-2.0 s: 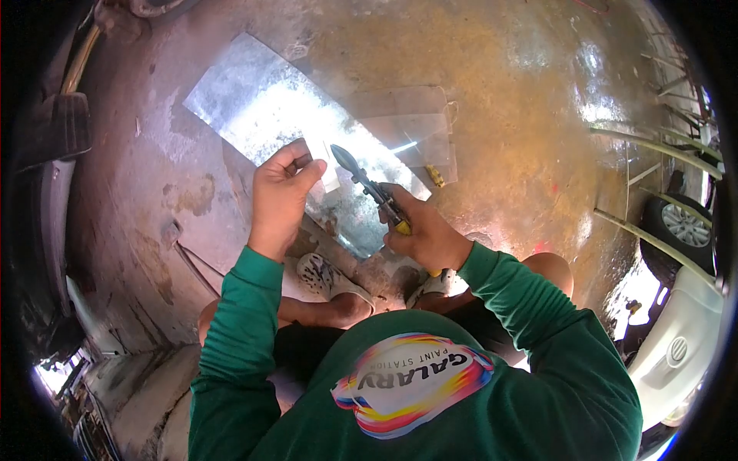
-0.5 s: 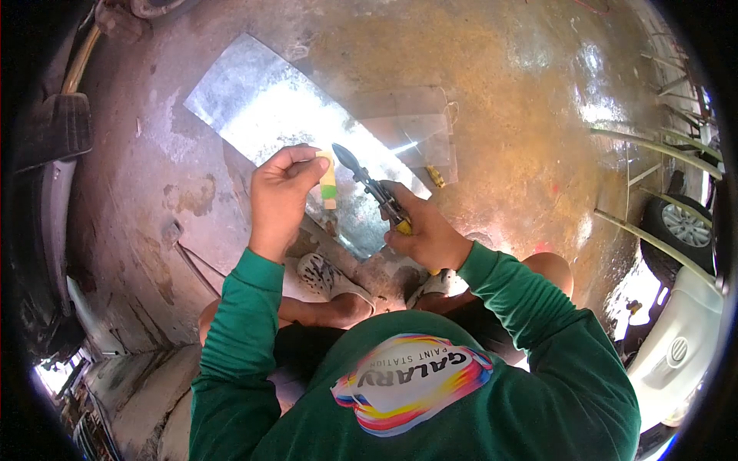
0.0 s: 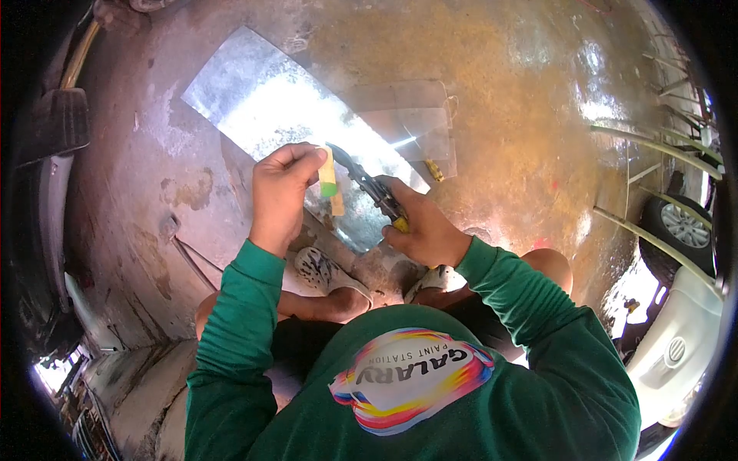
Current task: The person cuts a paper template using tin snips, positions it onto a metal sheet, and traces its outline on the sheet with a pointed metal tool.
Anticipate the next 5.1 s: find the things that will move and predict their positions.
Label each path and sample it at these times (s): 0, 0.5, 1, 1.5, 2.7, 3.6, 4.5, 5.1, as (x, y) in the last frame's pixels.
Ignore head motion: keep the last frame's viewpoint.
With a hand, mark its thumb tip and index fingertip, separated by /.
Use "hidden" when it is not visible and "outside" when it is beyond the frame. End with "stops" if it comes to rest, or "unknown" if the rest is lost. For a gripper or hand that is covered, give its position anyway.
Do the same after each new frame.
yellow-handled tin snips: (377, 194) (390, 185) (398, 206) (399, 238) stops
paper template strip: (329, 181) (323, 183) (319, 176) (312, 192) (359, 193) (376, 203) (366, 183) (370, 209)
left hand: (320, 153)/(323, 151) (315, 152)/(312, 137) (309, 151)/(306, 129) (283, 155)/(300, 129) (325, 173)/(344, 147) (373, 212)/(374, 206) (347, 200)/(358, 174) (358, 219)/(371, 210)
right hand: (390, 230)/(379, 184) (395, 219)/(389, 181) (402, 234)/(407, 204) (414, 270)/(412, 230) (401, 175)/(383, 170) (407, 179)/(389, 167) (408, 169)/(403, 166) (399, 185)/(389, 179)

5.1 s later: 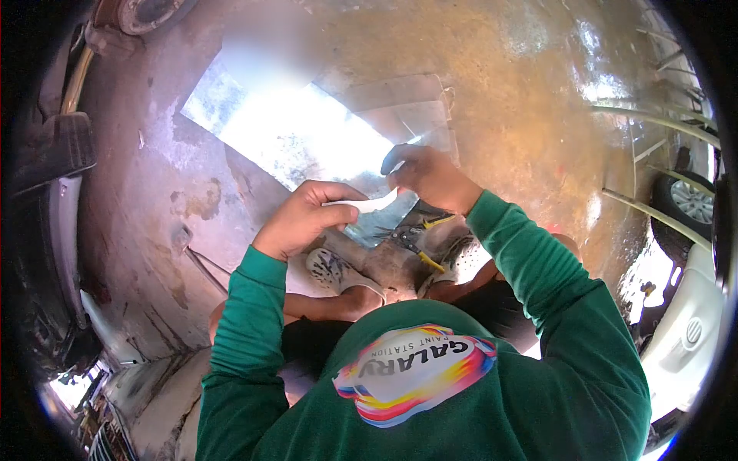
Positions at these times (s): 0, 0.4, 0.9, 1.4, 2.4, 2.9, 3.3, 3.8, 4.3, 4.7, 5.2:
paper template strip: (369, 204) (358, 181) (347, 182) (346, 185) (351, 187) (347, 184) (348, 185) (353, 195) (357, 200) stops
left hand: (356, 214)/(369, 204) (341, 190)/(344, 187) (319, 159)/(321, 151) (310, 159)/(316, 155) (335, 173)/(334, 153) (324, 166)/(320, 143) (349, 180)/(347, 159) (350, 185)/(342, 157) (338, 178)/(330, 149) (350, 192)/(338, 148) (350, 190)/(344, 153)
right hand: (396, 179)/(385, 173) (392, 186)/(380, 176) (373, 206)/(373, 205) (372, 205)/(373, 204) (370, 205)/(370, 205) (370, 208)/(368, 205) (373, 208)/(368, 202) (371, 211)/(369, 205) (372, 211)/(372, 208) (372, 212)/(369, 204) (370, 218)/(370, 217)

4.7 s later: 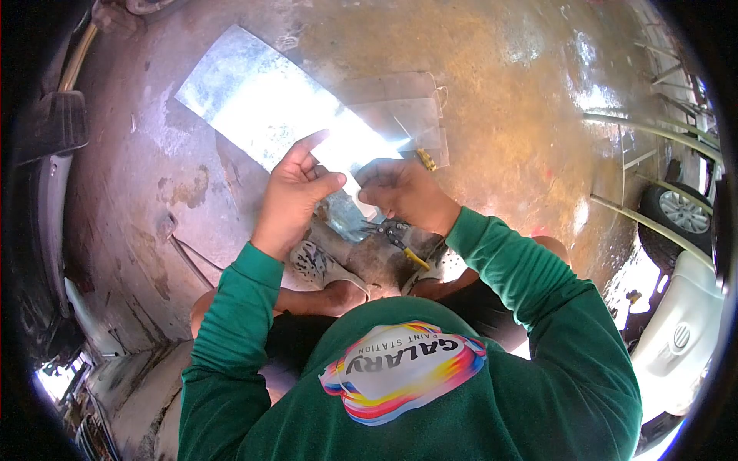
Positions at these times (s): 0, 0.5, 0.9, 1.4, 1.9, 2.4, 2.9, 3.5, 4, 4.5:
paper template strip: (351, 187) (350, 187) (353, 192) (362, 199) (363, 186) (359, 180) (355, 180) (357, 178) (358, 179) (363, 182)
left hand: (340, 176)/(331, 133) (340, 175)/(336, 138) (346, 173)/(350, 152) (360, 183)/(366, 163) (358, 191)/(372, 164) (338, 189)/(352, 142) (340, 182)/(353, 146) (343, 186)/(361, 155) (342, 185)/(359, 155) (348, 193)/(367, 162)
right hand: (361, 198)/(358, 190) (359, 204)/(359, 204) (357, 198)/(362, 206) (360, 187)/(370, 205) (368, 185)/(367, 192) (368, 196)/(364, 193) (372, 201)/(359, 186) (370, 193)/(360, 183) stops

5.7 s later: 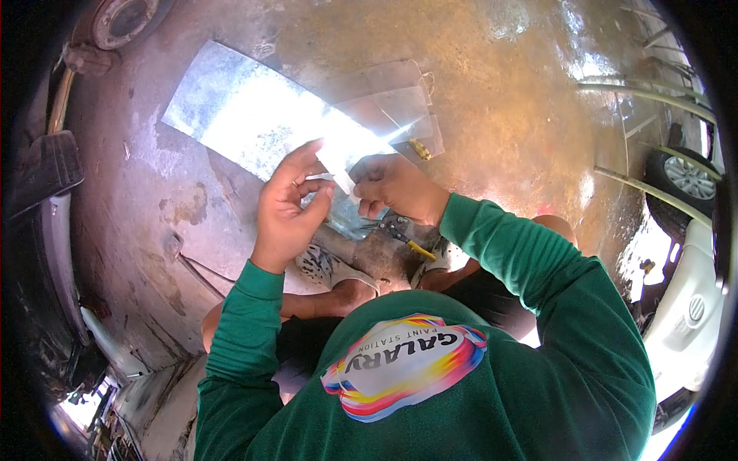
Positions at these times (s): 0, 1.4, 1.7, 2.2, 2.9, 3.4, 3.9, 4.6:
left hand: (329, 191)/(323, 142) (331, 187)/(329, 157) (319, 170)/(300, 131) (311, 169)/(307, 150) (311, 167)/(310, 145) (315, 166)/(314, 145) (308, 165)/(307, 142) (332, 180)/(301, 125)
right hand: (357, 191)/(353, 189) (362, 178)/(357, 174) (362, 179)/(358, 175) (361, 178)/(356, 174) (364, 165)/(358, 161) (368, 156)/(360, 151) (371, 155)/(362, 152) (368, 160)/(361, 154)

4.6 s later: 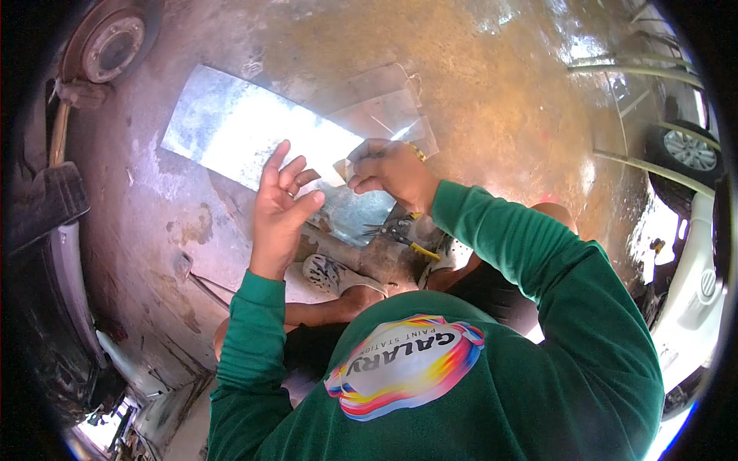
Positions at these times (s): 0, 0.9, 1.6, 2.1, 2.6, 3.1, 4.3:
paper template strip: (331, 174) (326, 185) (317, 181) (319, 177) (319, 180) stops
left hand: (321, 192)/(288, 143) (319, 188)/(321, 171) (313, 190)/(314, 181) (303, 186)/(309, 181) (309, 190)/(315, 179) (310, 191)/(315, 181) (266, 176)/(302, 185)

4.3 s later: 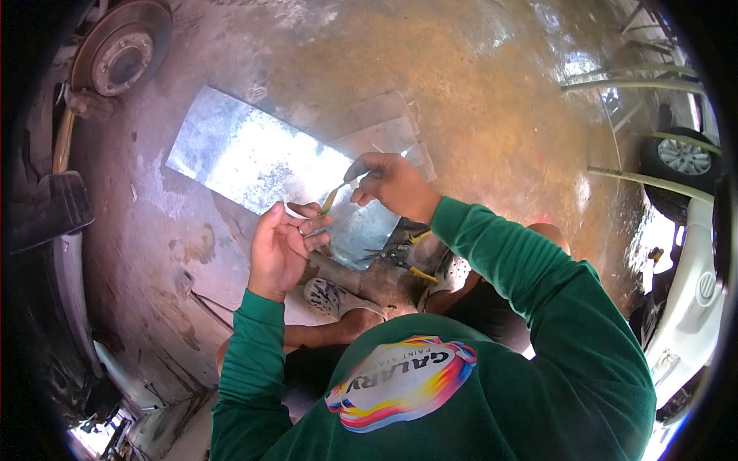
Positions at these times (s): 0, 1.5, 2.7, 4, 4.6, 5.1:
left hand: (272, 203)/(307, 213) (268, 197)/(301, 207) (293, 202)/(311, 197) (299, 204)/(293, 190) (303, 212)/(276, 175) (298, 214)/(281, 178)
right hand: (362, 187)/(351, 182) (361, 199)/(347, 188) (341, 227)/(344, 222) (354, 205)/(347, 189) stops

